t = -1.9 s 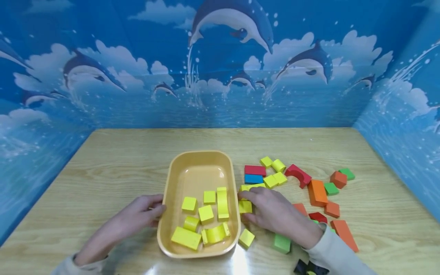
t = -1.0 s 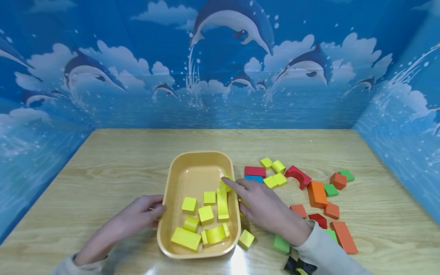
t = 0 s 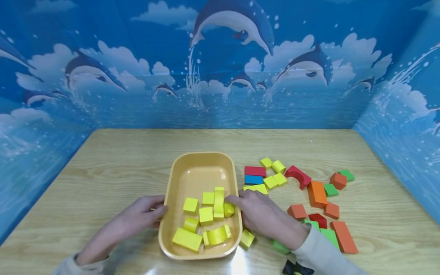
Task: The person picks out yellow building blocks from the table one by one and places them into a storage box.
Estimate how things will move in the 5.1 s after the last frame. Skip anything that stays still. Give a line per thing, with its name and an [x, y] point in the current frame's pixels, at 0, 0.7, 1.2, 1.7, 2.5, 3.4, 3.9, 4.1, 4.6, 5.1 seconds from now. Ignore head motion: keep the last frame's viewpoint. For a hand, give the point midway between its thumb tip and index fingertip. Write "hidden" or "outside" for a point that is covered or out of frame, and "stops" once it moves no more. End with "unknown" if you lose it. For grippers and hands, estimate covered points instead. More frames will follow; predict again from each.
small flat yellow block: [229, 209] [229, 212] [227, 219] stops
yellow cube: [245, 210] [245, 210] [249, 199] [233, 191] [228, 197] [221, 194] stops
right hand: [230, 205] [231, 209] [240, 196] [228, 192] [231, 200] [230, 210] [232, 212] [237, 198] [260, 190] [258, 197]

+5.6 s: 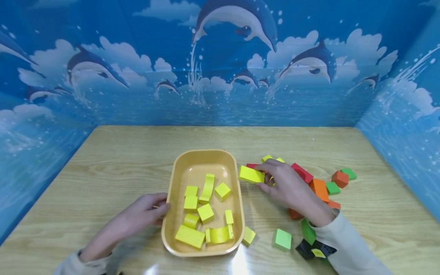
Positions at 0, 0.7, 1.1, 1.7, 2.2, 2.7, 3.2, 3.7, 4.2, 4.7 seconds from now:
long yellow rectangular block: [252, 175] [229, 200] [232, 204] [217, 203] stops
yellow cube: [249, 236] [249, 236] [249, 236] [249, 236] [249, 236] [249, 236] [249, 236] [248, 224] [249, 206] [246, 182]
right hand: [254, 179] [229, 197] [228, 202] [229, 205] [228, 204] [224, 206] [254, 213] [242, 230] [244, 206] [242, 182]

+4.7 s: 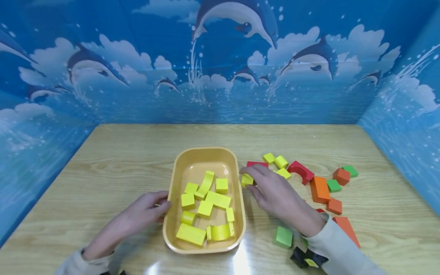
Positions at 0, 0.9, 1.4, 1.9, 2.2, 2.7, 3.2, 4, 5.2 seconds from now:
yellow cube: [247, 180] [207, 215] [200, 218] stops
yellow cylinder: [281, 162] [281, 162] [281, 162] [281, 162] [281, 162] [281, 162] [277, 163] [275, 178] [218, 216]
right hand: [243, 180] [210, 223] [207, 224] [213, 213] [240, 180] [269, 169] [270, 174] [267, 182] [217, 209]

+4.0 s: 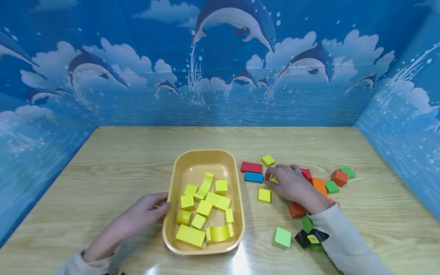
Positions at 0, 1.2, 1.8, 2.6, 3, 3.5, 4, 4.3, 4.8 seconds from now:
yellow cylinder: [274, 180] [218, 217] stops
flat yellow square block: [265, 196] [265, 196] [265, 196] [253, 184] [236, 179] [230, 191] [227, 187] stops
flat yellow square block: [281, 175] [281, 175] [281, 175] [281, 175] [281, 175] [281, 175] [283, 181] [284, 184] [283, 188]
right hand: [266, 184] [216, 210] [251, 188] [247, 186] [232, 186] [230, 192] [261, 178] [280, 187] [284, 188]

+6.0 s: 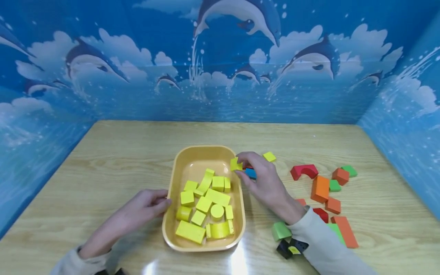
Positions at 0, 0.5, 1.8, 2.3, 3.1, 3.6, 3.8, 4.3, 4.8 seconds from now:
flat yellow square block: [236, 164] [232, 170] [225, 171] stops
flat yellow square block: [269, 157] [269, 157] [269, 156] [269, 164] [206, 185] [193, 176] [193, 178] [192, 173] [192, 173]
right hand: [235, 169] [227, 172] [265, 165] [266, 167] [198, 186] [190, 187] [191, 188] [189, 195] [188, 196]

